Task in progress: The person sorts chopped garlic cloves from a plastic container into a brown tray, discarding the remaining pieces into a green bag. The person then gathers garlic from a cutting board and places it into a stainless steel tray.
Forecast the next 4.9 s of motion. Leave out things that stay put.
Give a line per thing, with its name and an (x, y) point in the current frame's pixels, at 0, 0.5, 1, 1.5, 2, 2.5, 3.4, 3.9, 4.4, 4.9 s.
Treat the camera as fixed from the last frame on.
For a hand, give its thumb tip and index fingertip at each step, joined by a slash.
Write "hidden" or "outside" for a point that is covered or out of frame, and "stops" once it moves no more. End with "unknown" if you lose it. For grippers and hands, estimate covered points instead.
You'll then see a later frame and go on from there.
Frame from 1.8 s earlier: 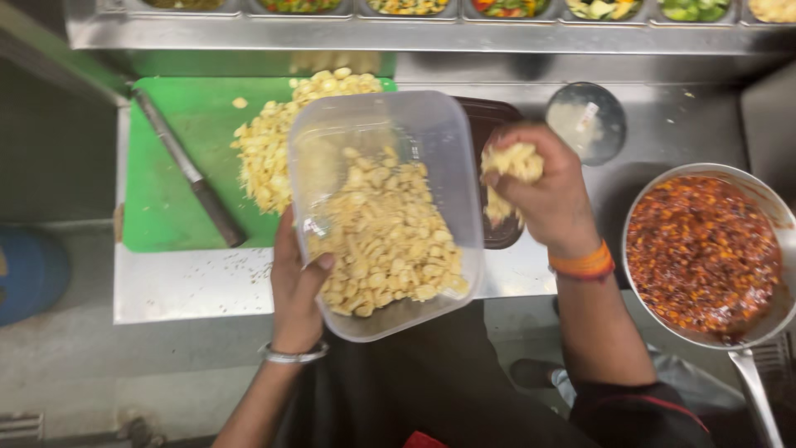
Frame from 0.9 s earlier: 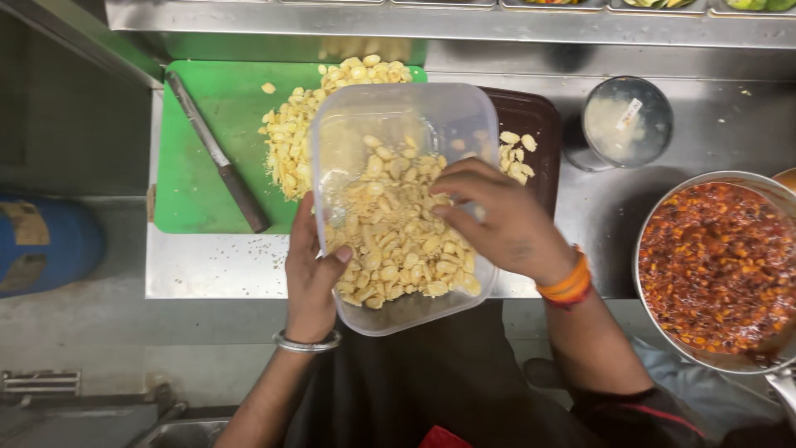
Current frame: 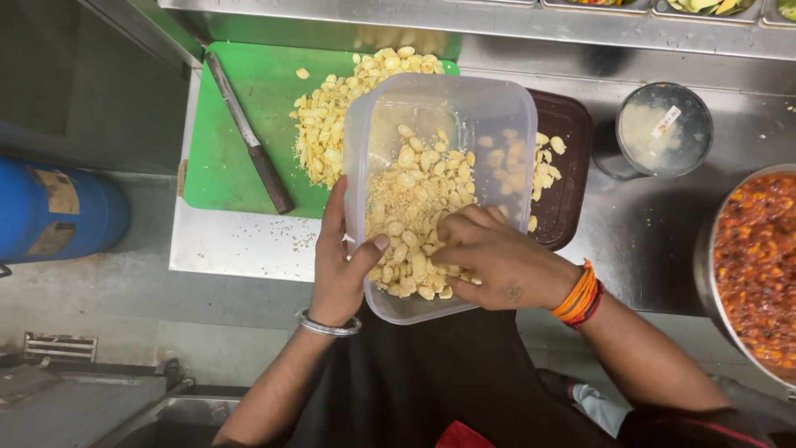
clear plastic container: (439, 195) (453, 200) (459, 188) (456, 188) (453, 190) (458, 195) (445, 187) (448, 195) (459, 193) (467, 200)
handful of sliced garlic: hidden hidden hidden hidden (440, 262) (443, 267) (591, 151) (554, 130) hidden hidden
left hand: (382, 242)/(346, 180) (395, 239)/(361, 173) (407, 226)/(372, 168) (406, 222)/(370, 169) (403, 221)/(368, 171) (403, 219)/(372, 172) (390, 220)/(363, 170) (395, 229)/(360, 173) (408, 236)/(370, 167) (410, 240)/(374, 172)
right hand: (454, 285)/(440, 266) (452, 293)/(445, 281) (445, 282)/(446, 237) (441, 280)/(442, 223) (436, 287)/(429, 252) (440, 285)/(428, 266) (585, 136)/(577, 127) (565, 124)/(570, 113) (480, 204)/(470, 178) (436, 177)/(448, 127)

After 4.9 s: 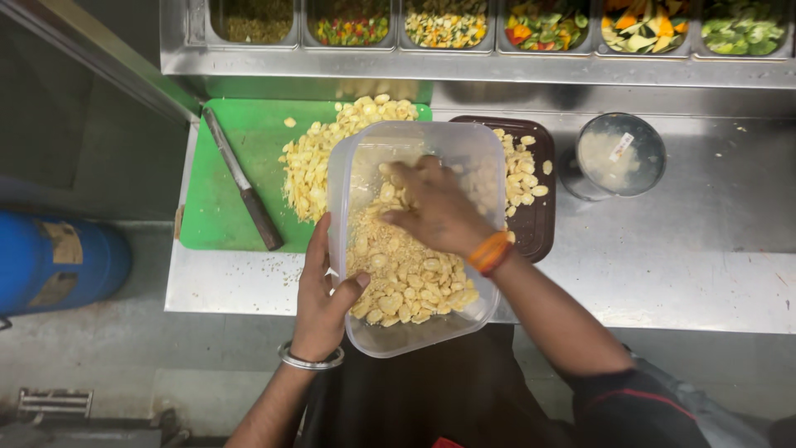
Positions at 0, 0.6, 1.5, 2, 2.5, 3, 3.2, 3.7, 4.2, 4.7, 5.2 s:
clear plastic container: (415, 235) (415, 220) (410, 216) (414, 221) (426, 227) (423, 230) (424, 231) (417, 221) (417, 216) (430, 214) (441, 214)
handful of sliced garlic: hidden hidden hidden hidden hidden (416, 300) (420, 291) (542, 211) (528, 185) hidden hidden
left hand: (362, 279)/(327, 216) (357, 273)/(320, 213) (358, 268)/(322, 207) (366, 268)/(329, 207) (379, 264)/(342, 205) (372, 264)/(337, 210) (372, 264)/(340, 211) (361, 260)/(338, 210) (363, 254)/(334, 199) (381, 254)/(344, 195) (388, 259)/(349, 195)
right hand: (386, 216)/(394, 168) (354, 315)/(351, 310) (434, 271)/(431, 241) (428, 302)/(418, 269) (402, 326)/(389, 300) (413, 319)/(403, 299) (413, 309)/(404, 294) (526, 204)/(521, 189) (544, 182)/(538, 172) (482, 221)/(478, 209) (409, 239)/(424, 194)

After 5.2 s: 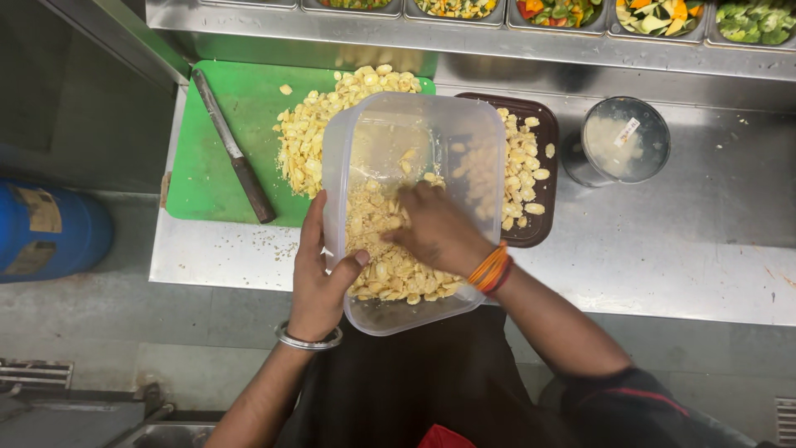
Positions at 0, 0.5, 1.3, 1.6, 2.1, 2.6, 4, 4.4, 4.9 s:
handful of sliced garlic: hidden hidden hidden hidden hidden hidden hidden (426, 247) (540, 141)
right hand: (384, 237)/(398, 192) (368, 307)/(343, 287) (440, 291)/(424, 283) (446, 297)/(414, 270) (388, 235)/(386, 191) (403, 245)/(397, 201) (427, 296)/(406, 281) (416, 261)/(410, 241) (515, 150)/(522, 137)

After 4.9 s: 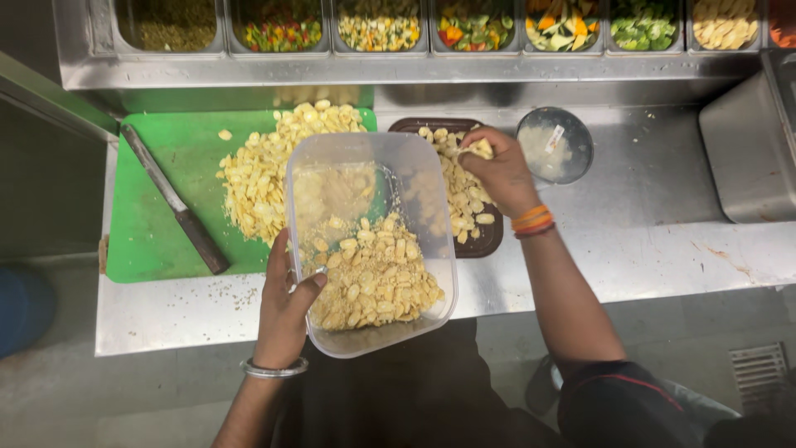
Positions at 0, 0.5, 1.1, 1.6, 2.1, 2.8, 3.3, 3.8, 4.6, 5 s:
clear plastic container: (371, 243) (364, 246) (363, 237) (357, 224) (352, 229) (351, 236) (350, 234) (356, 236) (328, 228) (332, 225)
handful of sliced garlic: (478, 149) (428, 142) hidden hidden hidden hidden hidden hidden hidden hidden
handful of sliced garlic: hidden hidden hidden hidden hidden hidden hidden (375, 285) (450, 152) (443, 146)
left hand: (319, 279)/(287, 232) (313, 282)/(280, 236) (313, 280)/(278, 234) (307, 268)/(267, 228) (301, 273)/(265, 232) (303, 280)/(265, 234) (302, 280)/(265, 235) (307, 279)/(272, 235) (273, 276)/(242, 234) (285, 272)/(252, 230)
right hand: (457, 161)/(461, 149) (434, 158)/(429, 145) (392, 188)/(384, 168) (344, 315)/(331, 314) (375, 312)/(375, 310) (356, 292)/(355, 267) (380, 308)/(362, 284) (391, 311)/(376, 302) (429, 162)/(429, 147) (414, 203)/(411, 188)

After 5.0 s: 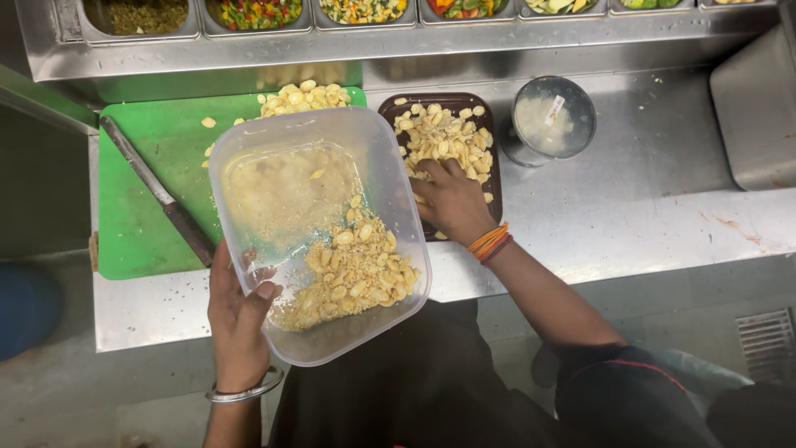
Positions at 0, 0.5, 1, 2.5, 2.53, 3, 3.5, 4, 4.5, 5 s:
clear plastic container: (320, 234) (320, 237) (337, 232) (345, 241) (346, 243) (347, 238) (348, 237) (361, 235) (357, 236) (353, 232)
left hand: (265, 289)/(230, 238) (266, 290)/(228, 238) (276, 279)/(239, 227) (283, 284)/(250, 227) (283, 284)/(250, 228) (285, 282)/(255, 227) (286, 276)/(254, 223) (300, 276)/(269, 225) (298, 277)/(266, 226) (293, 278)/(261, 228)
right hand: (412, 205)/(409, 189) (434, 186)/(428, 175) (378, 298)/(348, 293) (340, 265)/(315, 214) (345, 267)/(322, 214) (347, 293)/(336, 252) (326, 325)/(313, 271) (314, 257)/(312, 203) (362, 242)/(347, 220) (353, 285)/(344, 260)

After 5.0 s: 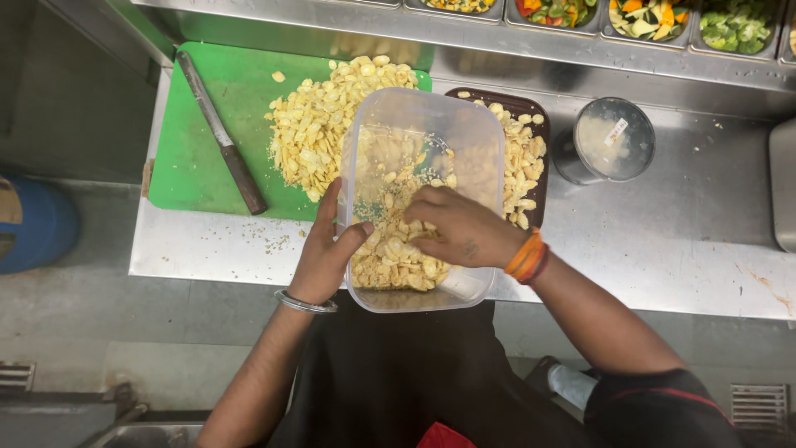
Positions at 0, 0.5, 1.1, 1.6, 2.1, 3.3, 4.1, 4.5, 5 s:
clear plastic container: (422, 200) (415, 196) (415, 196) (415, 195) (420, 196) (409, 203) (397, 196) (413, 197) (427, 204)
handful of sliced garlic: hidden hidden hidden hidden (437, 276) (485, 192) (504, 145) hidden hidden
left hand: (364, 231)/(337, 185) (361, 228)/(331, 181) (360, 229)/(331, 183) (359, 229)/(331, 183) (361, 230)/(334, 180) (351, 238)/(328, 183) (345, 234)/(326, 184) (358, 232)/(329, 177) (373, 234)/(340, 176)
right hand: (416, 248)/(410, 224) (419, 281)/(400, 244) (415, 286)/(404, 275) (439, 286)/(392, 280) (456, 295)/(432, 288) (470, 215)/(461, 194) (489, 165)/(497, 132) (510, 163)/(517, 134) (438, 227)/(429, 205)

